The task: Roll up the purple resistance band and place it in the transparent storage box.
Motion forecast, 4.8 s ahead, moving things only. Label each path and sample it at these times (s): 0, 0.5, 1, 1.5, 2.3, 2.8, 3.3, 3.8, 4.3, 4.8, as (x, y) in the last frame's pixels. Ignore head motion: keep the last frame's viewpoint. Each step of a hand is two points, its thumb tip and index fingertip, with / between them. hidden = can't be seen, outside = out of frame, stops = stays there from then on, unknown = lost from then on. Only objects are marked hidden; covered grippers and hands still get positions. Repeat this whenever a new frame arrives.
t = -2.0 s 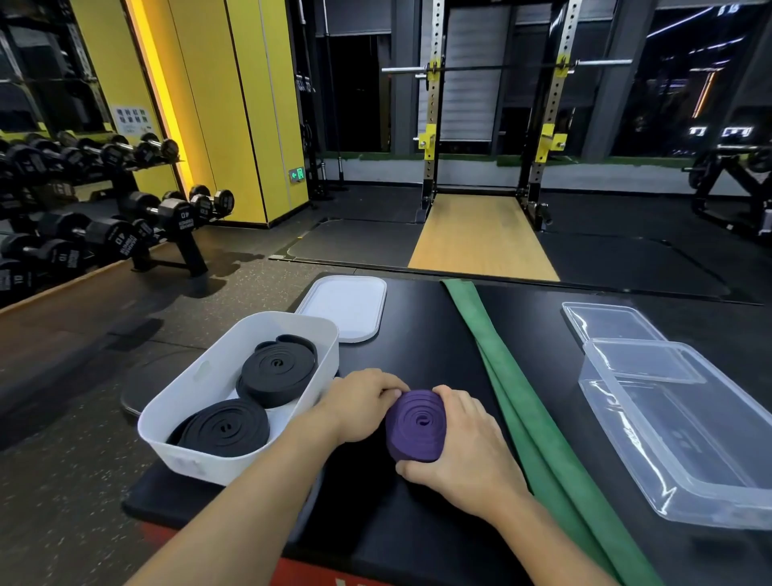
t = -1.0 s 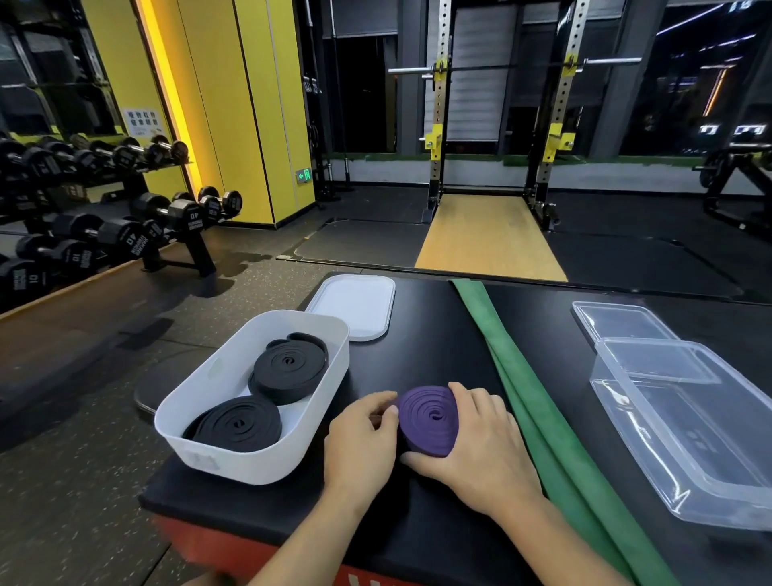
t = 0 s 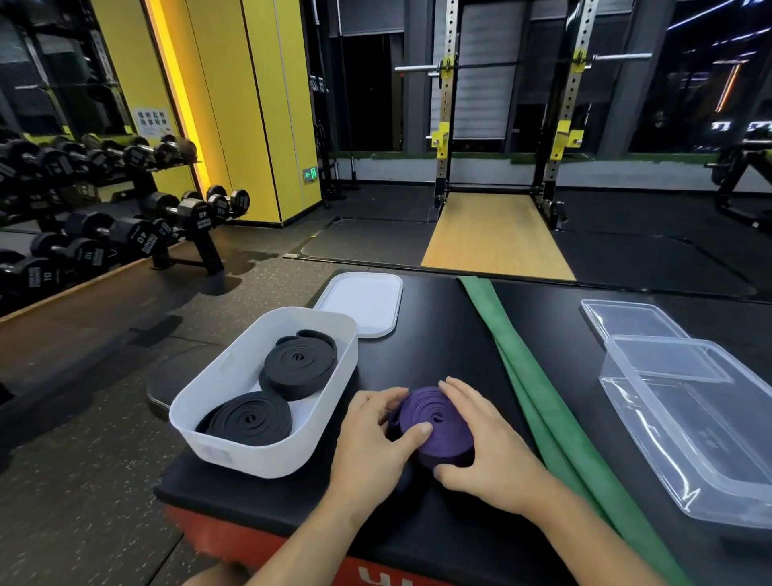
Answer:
purple resistance band: (434, 424) (435, 431) (436, 429) (441, 436) (445, 441) (445, 444) (463, 431) (667, 393) (710, 400) (678, 387)
left hand: (427, 427)/(411, 392) (426, 425)/(411, 389) (447, 433)/(426, 395) (450, 438)/(428, 385) (457, 440)/(430, 384) (462, 442)/(423, 353) (477, 421)/(465, 388) (609, 387)/(618, 383) (690, 410)/(641, 359) (706, 424)/(704, 414)
right hand: (432, 469)/(440, 378) (418, 476)/(438, 383) (421, 473)/(441, 392) (452, 486)/(425, 386) (458, 486)/(430, 384) (456, 490)/(435, 409) (468, 479)/(466, 403) (669, 439)/(664, 375) (704, 438)/(725, 398) (666, 418)/(693, 391)

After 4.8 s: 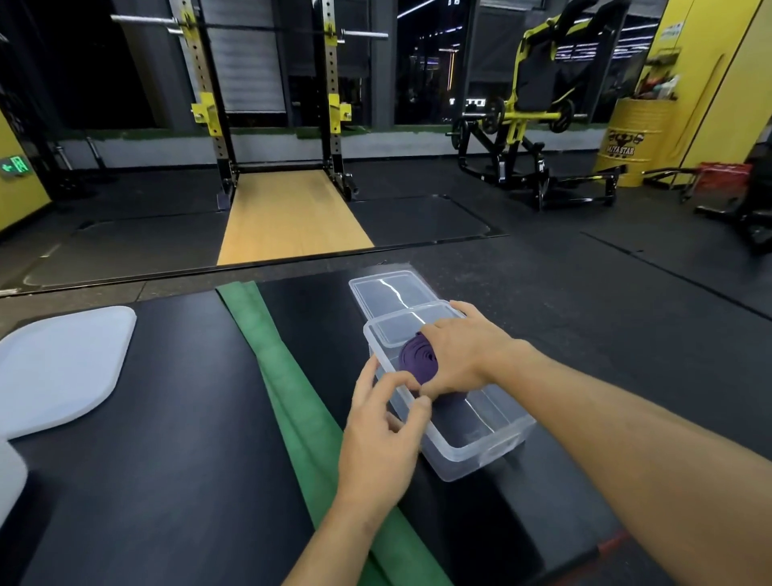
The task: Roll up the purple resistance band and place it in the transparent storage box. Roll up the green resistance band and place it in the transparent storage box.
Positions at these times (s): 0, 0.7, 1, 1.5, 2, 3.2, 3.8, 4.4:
left hand: (430, 401)/(428, 391) (453, 415)/(431, 399) (452, 416)/(431, 401) (454, 417)/(430, 403) (456, 414)/(430, 398) (469, 425)/(435, 371) (416, 388)/(385, 348) (270, 452)/(277, 427)
right hand: (413, 394)/(433, 354) (417, 386)/(440, 350) (420, 392)/(439, 353) (426, 392)/(437, 343) (426, 390)/(443, 345) (419, 379)/(443, 349) (423, 365)/(423, 346) (333, 434)/(334, 424)

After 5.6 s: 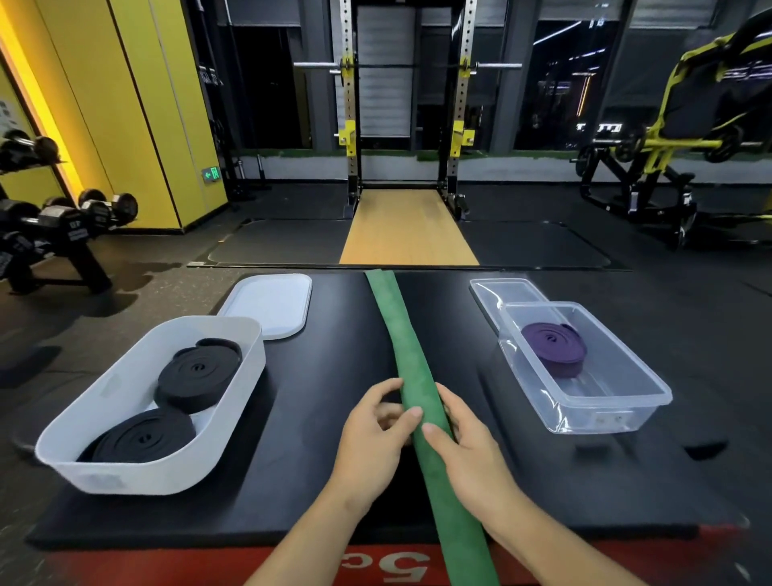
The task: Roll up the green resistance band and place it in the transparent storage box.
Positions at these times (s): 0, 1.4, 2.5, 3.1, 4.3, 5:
green resistance band: (426, 413) (362, 402) (361, 413) (329, 392) (377, 358) (377, 350)
left hand: (416, 409)/(409, 382) (335, 375)/(340, 343) (351, 378)/(360, 367) (344, 350)/(332, 335) (368, 328)/(379, 328) (403, 299)/(380, 308)
right hand: (426, 427)/(424, 383) (443, 425)/(424, 399) (446, 417)/(419, 422) (443, 418)/(422, 416) (383, 299)/(392, 335) (380, 322)/(396, 331)

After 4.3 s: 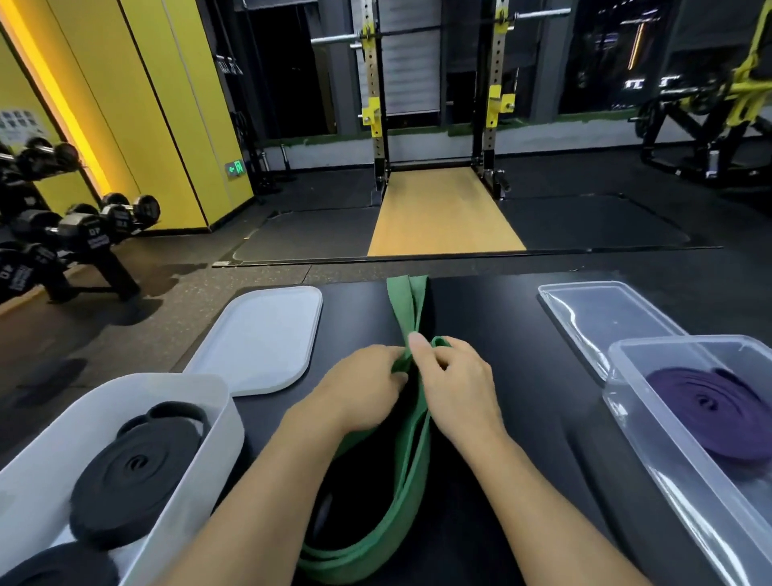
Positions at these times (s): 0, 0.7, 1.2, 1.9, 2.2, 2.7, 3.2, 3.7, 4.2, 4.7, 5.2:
green resistance band: (410, 429) (410, 410) (419, 391) (427, 398) (425, 399) (433, 402) (436, 399) (437, 386) (432, 383) stops
left hand: (396, 376)/(413, 373) (446, 325)/(413, 338) (436, 360)/(429, 367) (424, 329)/(475, 315) (438, 343)/(439, 320) (427, 310)/(401, 311) (383, 366)/(398, 301) (415, 295)/(395, 298) (437, 352)/(411, 291) (394, 335)/(374, 288) (404, 388)/(386, 396)
right hand: (417, 337)/(433, 393) (414, 369)/(439, 385) (456, 329)/(458, 361) (447, 345)/(457, 323) (444, 359)/(454, 348) (468, 349)/(478, 334) (482, 354)/(475, 345) (479, 342)/(483, 329) (481, 342)/(494, 320) (478, 342)/(490, 320) (475, 345)/(493, 340)

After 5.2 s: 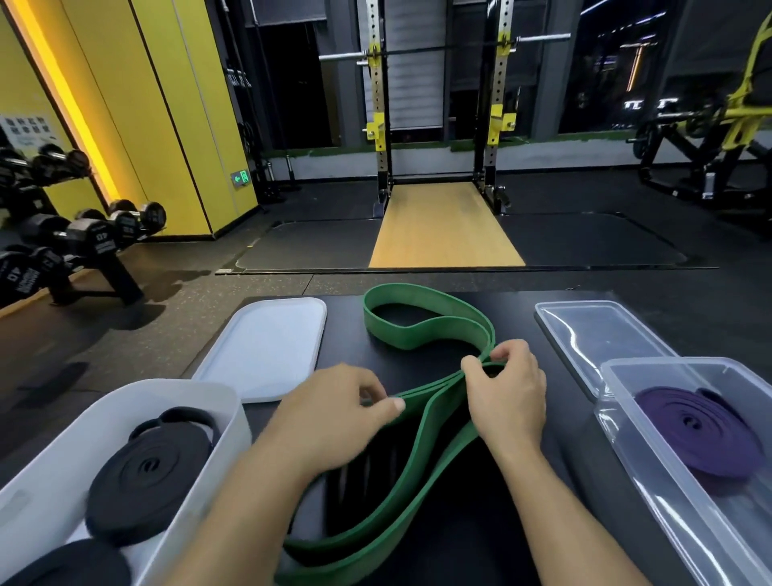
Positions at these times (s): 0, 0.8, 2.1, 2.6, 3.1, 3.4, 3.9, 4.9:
green resistance band: (428, 396) (395, 413) (447, 445) (436, 441) (410, 438) (408, 433) (392, 437) (417, 439)
left hand: (404, 398)/(387, 405) (264, 475)/(319, 436) (394, 422)/(435, 430) (337, 479)/(344, 505) outside/(391, 524) outside/(392, 525) (440, 583)/(420, 508) (397, 542)/(394, 513)
right hand: (473, 358)/(490, 354) (438, 462)/(449, 409) (355, 582)/(408, 574) (378, 495)/(393, 433) (405, 455)/(429, 379) (393, 446)/(436, 376) (397, 433)/(420, 432) outside/(425, 583)

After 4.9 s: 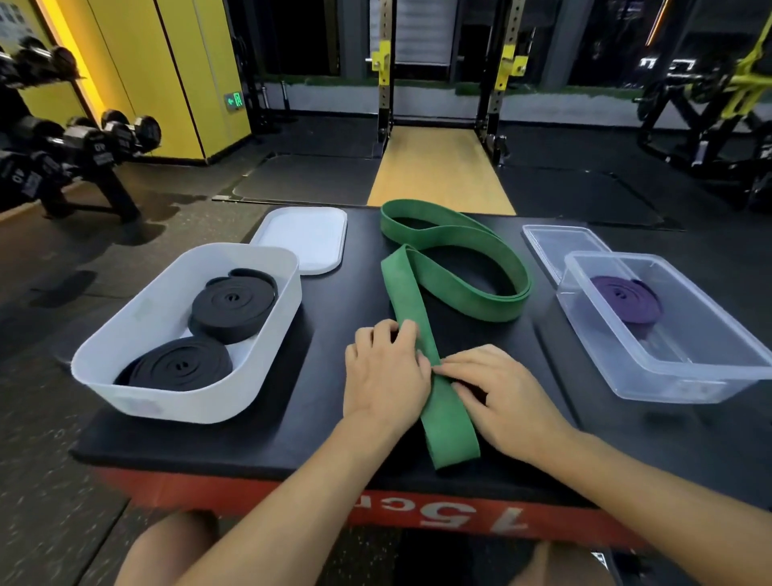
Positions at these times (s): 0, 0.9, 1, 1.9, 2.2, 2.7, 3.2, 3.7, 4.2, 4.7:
green resistance band: (434, 284) (427, 294) (429, 293) (427, 296) (425, 297) (421, 292) (428, 296) stops
left hand: (416, 348)/(413, 336) (419, 352)/(410, 338) (418, 352)/(410, 337) (455, 361)/(418, 342) (456, 361)/(417, 339) (419, 389)/(415, 395) (444, 469)/(437, 465) (440, 463)/(434, 468) (445, 466)/(433, 462) (448, 459)/(435, 459)
right hand: (456, 383)/(434, 368) (450, 472)/(439, 434) (452, 471)/(438, 436) (455, 478)/(433, 451) (446, 471)/(431, 465) (444, 473)/(425, 460) (446, 470)/(441, 452) (445, 468)/(456, 457) (444, 447)/(453, 450) (461, 463)/(455, 430)

